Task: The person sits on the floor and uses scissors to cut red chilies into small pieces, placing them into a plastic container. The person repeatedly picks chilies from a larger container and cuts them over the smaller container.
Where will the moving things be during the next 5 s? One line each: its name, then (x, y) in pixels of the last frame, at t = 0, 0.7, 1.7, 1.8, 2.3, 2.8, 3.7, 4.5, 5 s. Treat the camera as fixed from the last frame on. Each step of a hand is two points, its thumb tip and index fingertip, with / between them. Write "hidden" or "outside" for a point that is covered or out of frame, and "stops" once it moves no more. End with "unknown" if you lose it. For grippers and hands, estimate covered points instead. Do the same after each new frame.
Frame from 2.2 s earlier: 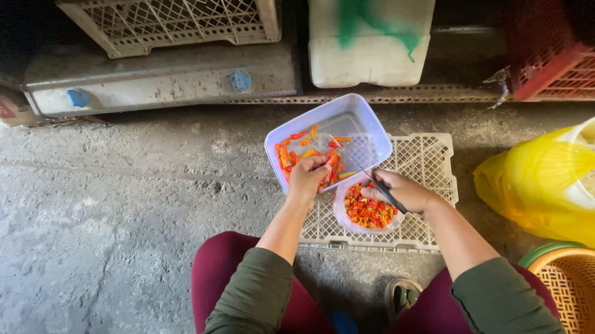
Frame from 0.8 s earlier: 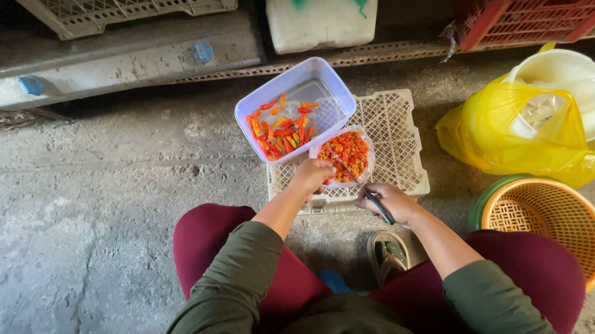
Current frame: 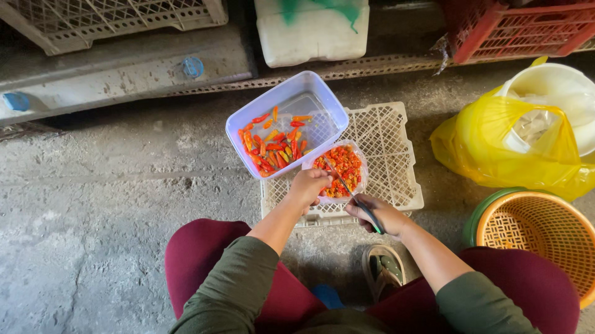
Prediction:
left hand: (330, 181)/(331, 180) (338, 176)/(338, 179) (330, 179)/(330, 183) (331, 180)/(331, 183) (327, 176)/(328, 177) (326, 180)/(328, 177) (324, 176)/(325, 179) (325, 175)/(323, 181) (325, 170)/(322, 176)

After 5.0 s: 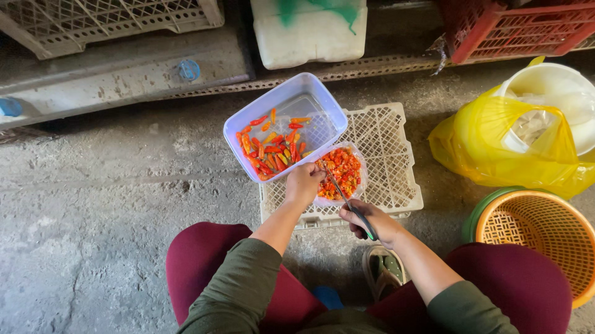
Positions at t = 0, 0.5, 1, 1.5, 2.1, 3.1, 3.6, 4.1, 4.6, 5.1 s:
left hand: (325, 173)/(322, 178) (327, 170)/(323, 173) (319, 172)/(318, 164) (329, 184)/(330, 176) (328, 182)/(330, 175) stops

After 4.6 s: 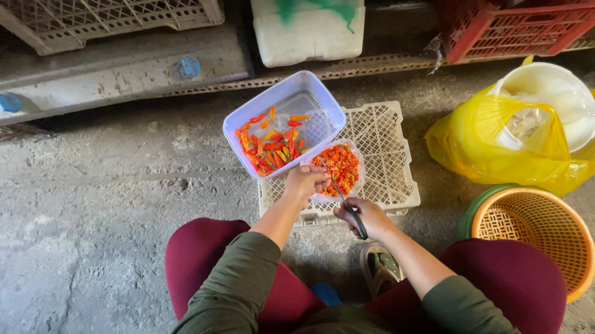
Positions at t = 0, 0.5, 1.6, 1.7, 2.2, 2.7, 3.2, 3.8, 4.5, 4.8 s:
black-handled scissors: (346, 204) (348, 204) (349, 204) (349, 204) (348, 204) (349, 196) (365, 200) (358, 202) stops
handful of red chilies: (327, 179) (330, 180) (327, 178) (327, 178) (326, 177) (318, 172) (324, 170) (330, 167) stops
right hand: (335, 210)/(342, 217) (336, 209)/(341, 214) (335, 210)/(340, 212) (335, 209)/(340, 212) (334, 210)/(342, 212) (342, 203)/(342, 206) (351, 207)/(355, 208) (345, 207)/(348, 210) stops

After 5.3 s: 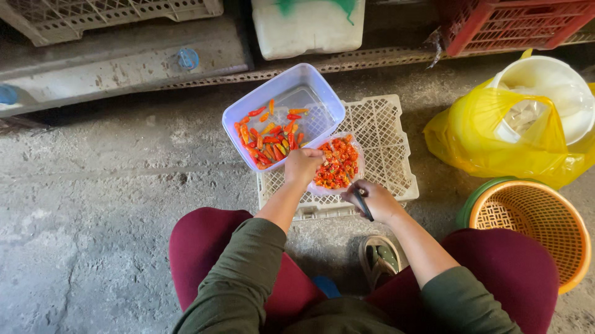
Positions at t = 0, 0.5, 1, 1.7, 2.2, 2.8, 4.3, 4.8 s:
black-handled scissors: (357, 192) (388, 185) (408, 179) (364, 164) (367, 165) (376, 171) (366, 180) (364, 179)
handful of red and orange chilies: hidden hidden hidden (284, 121) (275, 115) (283, 125) (334, 173) (333, 172)
left hand: (323, 159)/(321, 158) (316, 131)/(314, 138) (279, 111)/(275, 110) (300, 133)/(286, 123) (279, 114)/(276, 114) (280, 113)/(281, 112) (336, 165)/(336, 160) (333, 164)/(332, 159)
right hand: (342, 196)/(349, 198) (369, 194)/(378, 191) (394, 199)/(405, 186) (363, 187)/(374, 172) (368, 188)/(381, 177) (368, 191)/(378, 183) (355, 189)/(359, 193) (355, 190)/(358, 194)

